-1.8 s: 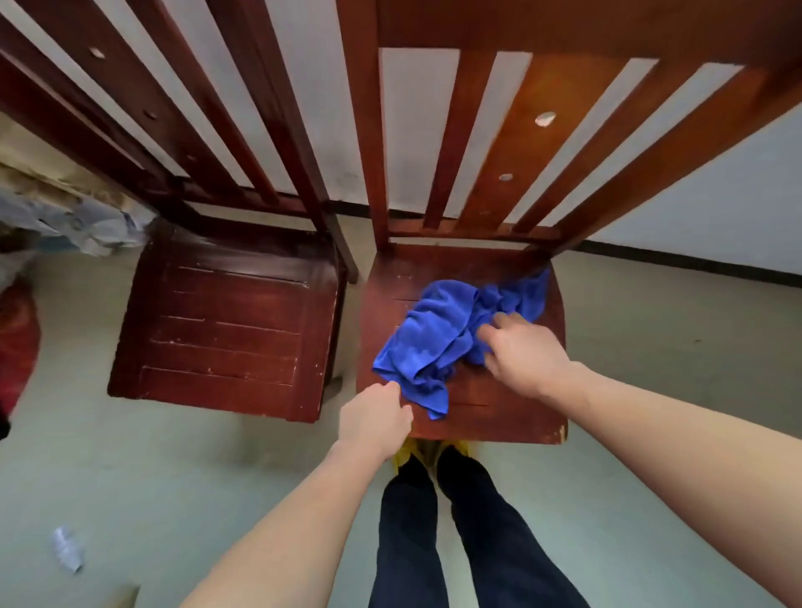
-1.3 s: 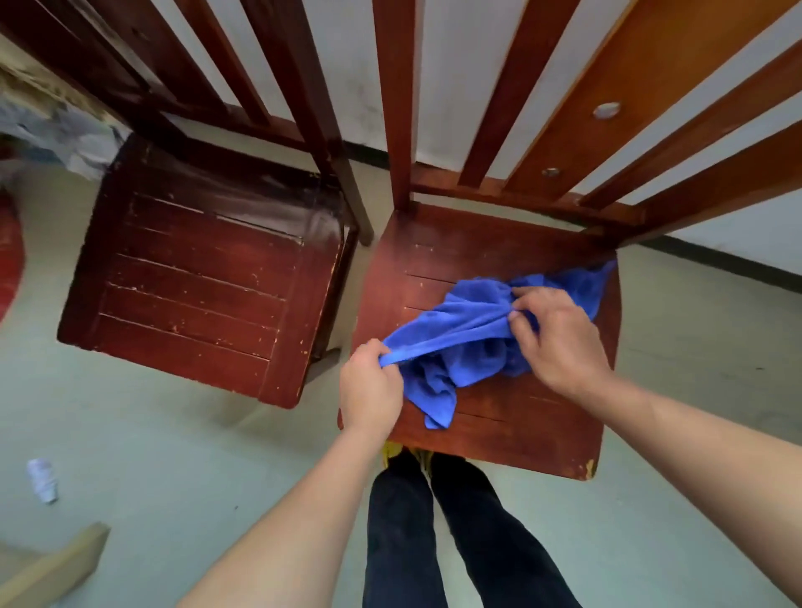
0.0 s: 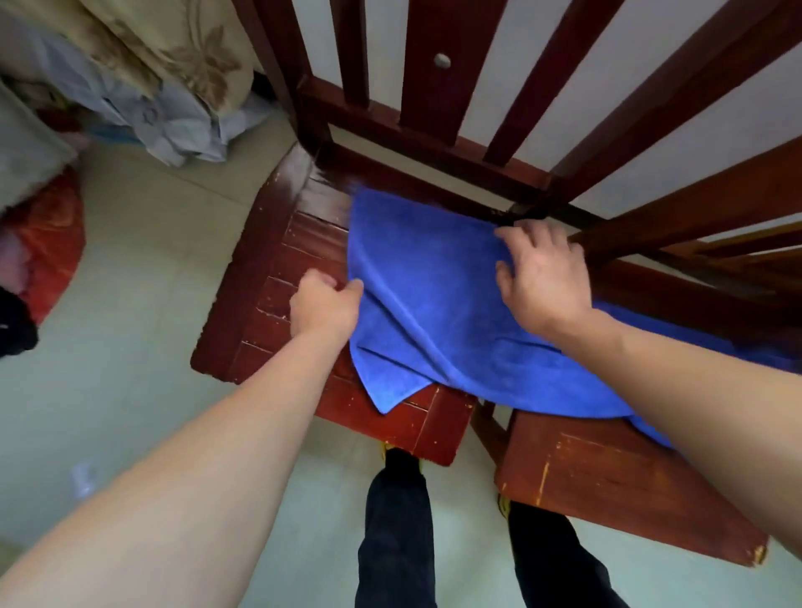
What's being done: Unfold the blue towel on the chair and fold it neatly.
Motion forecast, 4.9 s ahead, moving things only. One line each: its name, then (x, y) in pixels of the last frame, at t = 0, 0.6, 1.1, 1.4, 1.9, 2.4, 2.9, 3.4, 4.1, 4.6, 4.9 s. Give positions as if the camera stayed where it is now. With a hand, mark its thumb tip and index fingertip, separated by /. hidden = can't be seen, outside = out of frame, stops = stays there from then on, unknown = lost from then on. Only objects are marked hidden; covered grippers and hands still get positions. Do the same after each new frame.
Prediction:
blue towel: (501, 326) (457, 335) (473, 301) (477, 312) (481, 314) (521, 320) (516, 327) (504, 329) (507, 327) (523, 343) (532, 344)
left hand: (360, 279)/(342, 289) (257, 357)/(244, 353) (337, 322)/(328, 276) (434, 359)/(432, 342) (593, 447)/(593, 412) (615, 373)/(610, 356) (605, 443)/(599, 436) (633, 459)/(620, 446) (652, 371)/(645, 321) (652, 506)/(646, 496) (606, 498)/(607, 472)
right hand: (506, 264)/(506, 232) (411, 278)/(381, 230) (458, 350)/(438, 302) (587, 402)/(588, 374) (698, 426)/(709, 433) (745, 408)/(749, 400) (735, 457)/(751, 455) (728, 373)/(742, 386) (732, 375)/(744, 329) (738, 432)/(735, 382) (719, 506)/(718, 477)

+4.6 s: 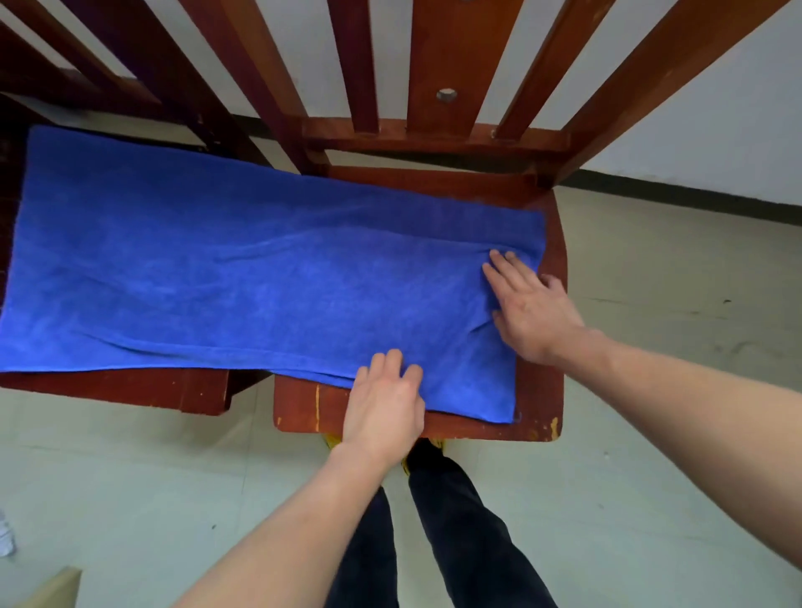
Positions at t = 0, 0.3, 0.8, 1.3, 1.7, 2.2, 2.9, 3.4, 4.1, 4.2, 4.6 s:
blue towel: (269, 273) (273, 274) (281, 312) (286, 318) (290, 340) (342, 327) (80, 368) (98, 325) (126, 288) (136, 285) (125, 281)
left hand: (408, 401)/(408, 393) (366, 404)/(372, 380) (371, 469)/(375, 463) (459, 429)/(448, 440) (499, 427)/(499, 432) (511, 475)/(489, 481) (61, 487)/(71, 484) (1, 427)/(13, 447) (17, 393)/(31, 412) (28, 385)/(43, 403) (45, 380)/(50, 391)
right hand: (496, 308)/(488, 259) (477, 384)/(480, 357) (537, 455)/(527, 444) (537, 280)/(535, 268) (512, 243)/(526, 231) (575, 193)/(592, 173) (90, 48)/(80, 57) (97, 156)/(64, 169) (80, 144)/(99, 151) (82, 159)/(118, 160) (67, 135)/(82, 134)

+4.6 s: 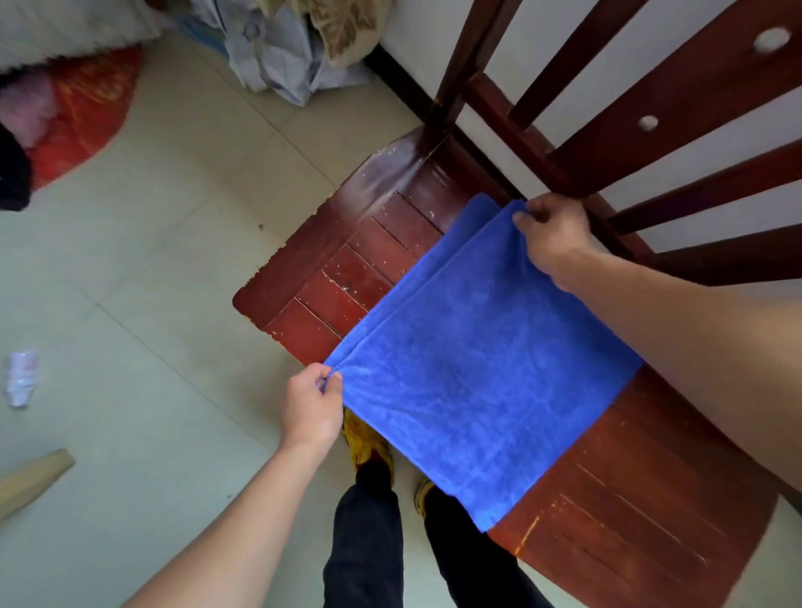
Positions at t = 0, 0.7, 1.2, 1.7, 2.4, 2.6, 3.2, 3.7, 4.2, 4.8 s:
blue towel: (486, 357) (459, 338) (463, 336) (429, 313) (430, 320) (429, 320) (443, 325) (455, 351) (427, 340) (393, 297)
left hand: (333, 373)/(335, 390) (311, 343)/(314, 381) (337, 361)/(326, 368) (270, 323)/(250, 313) (435, 461)/(408, 464) (431, 479)/(421, 481) (456, 491)/(430, 480) (457, 533)/(433, 505) (322, 455)/(317, 452) (292, 312)/(298, 301)
right hand: (517, 209)/(519, 209) (489, 178)/(519, 179) (488, 224)/(512, 208) (449, 168)/(462, 149) (575, 331)/(591, 302) (581, 327)/(593, 326) (585, 325)/(595, 326) (608, 332)/(631, 325) (553, 217)/(569, 222) (435, 185)/(433, 183)

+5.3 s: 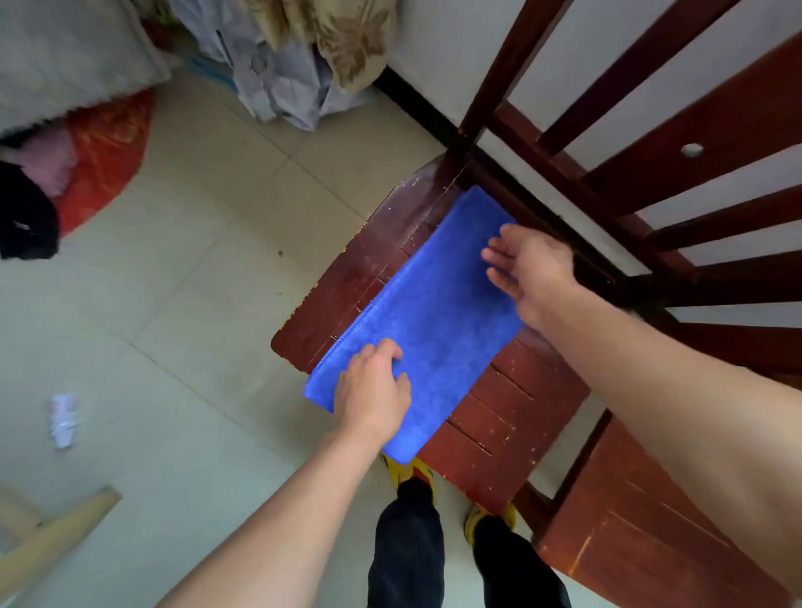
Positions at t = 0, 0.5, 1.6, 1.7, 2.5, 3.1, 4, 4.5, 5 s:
blue towel: (426, 320) (436, 310) (446, 323) (444, 324) (444, 328) (468, 345) (473, 307) (466, 312) (471, 318)
left hand: (400, 368)/(398, 351) (418, 445)/(422, 453) (414, 285)/(420, 282) (409, 283)/(417, 283) (346, 373)/(308, 348) (393, 329)/(393, 323) (464, 251)/(470, 247) (405, 323)/(383, 321) (432, 304)/(440, 300)
right hand: (499, 237)/(495, 234) (580, 255)/(567, 252) (489, 328)/(486, 329) (495, 333)/(491, 336) (410, 434)/(414, 451) (510, 418)/(502, 415) (533, 310)/(525, 308) (484, 376)/(499, 376) (497, 352)/(500, 349)

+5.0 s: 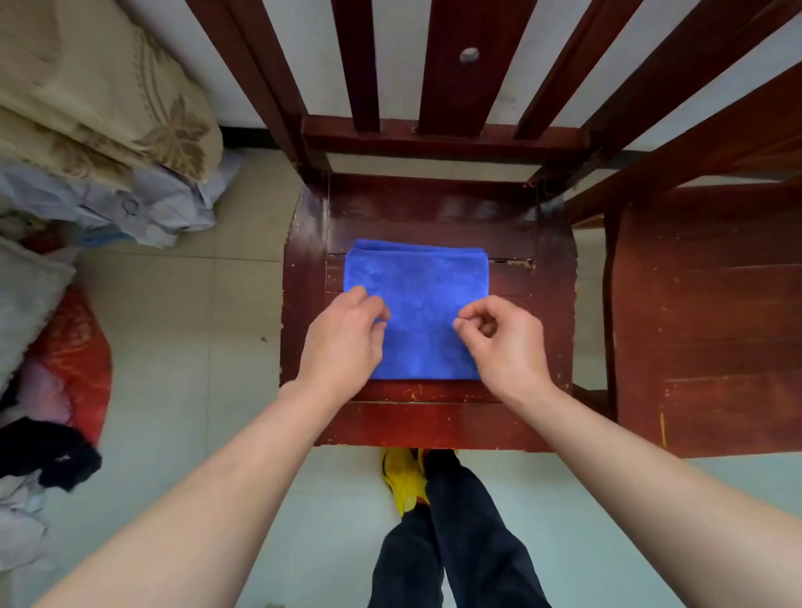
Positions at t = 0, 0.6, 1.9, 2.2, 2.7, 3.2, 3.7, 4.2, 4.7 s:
blue towel: (417, 311) (416, 311) (430, 316) (428, 317) (428, 311) (442, 282) (453, 278) (434, 279) (432, 279)
left hand: (377, 323)/(381, 315) (356, 331)/(335, 336) (362, 335)/(373, 309) (338, 384)/(353, 325) (346, 370)/(369, 314) (390, 281)/(366, 315) (400, 276)/(409, 244) (412, 297)/(401, 251) (413, 296)/(396, 250)
right hand: (460, 324)/(460, 320) (470, 314)/(481, 317) (504, 340)/(473, 305) (501, 349)/(477, 312) (487, 325)/(477, 313) (492, 289)/(489, 308) (494, 259)/(512, 306) (449, 273)/(456, 242) (446, 274)/(454, 235)

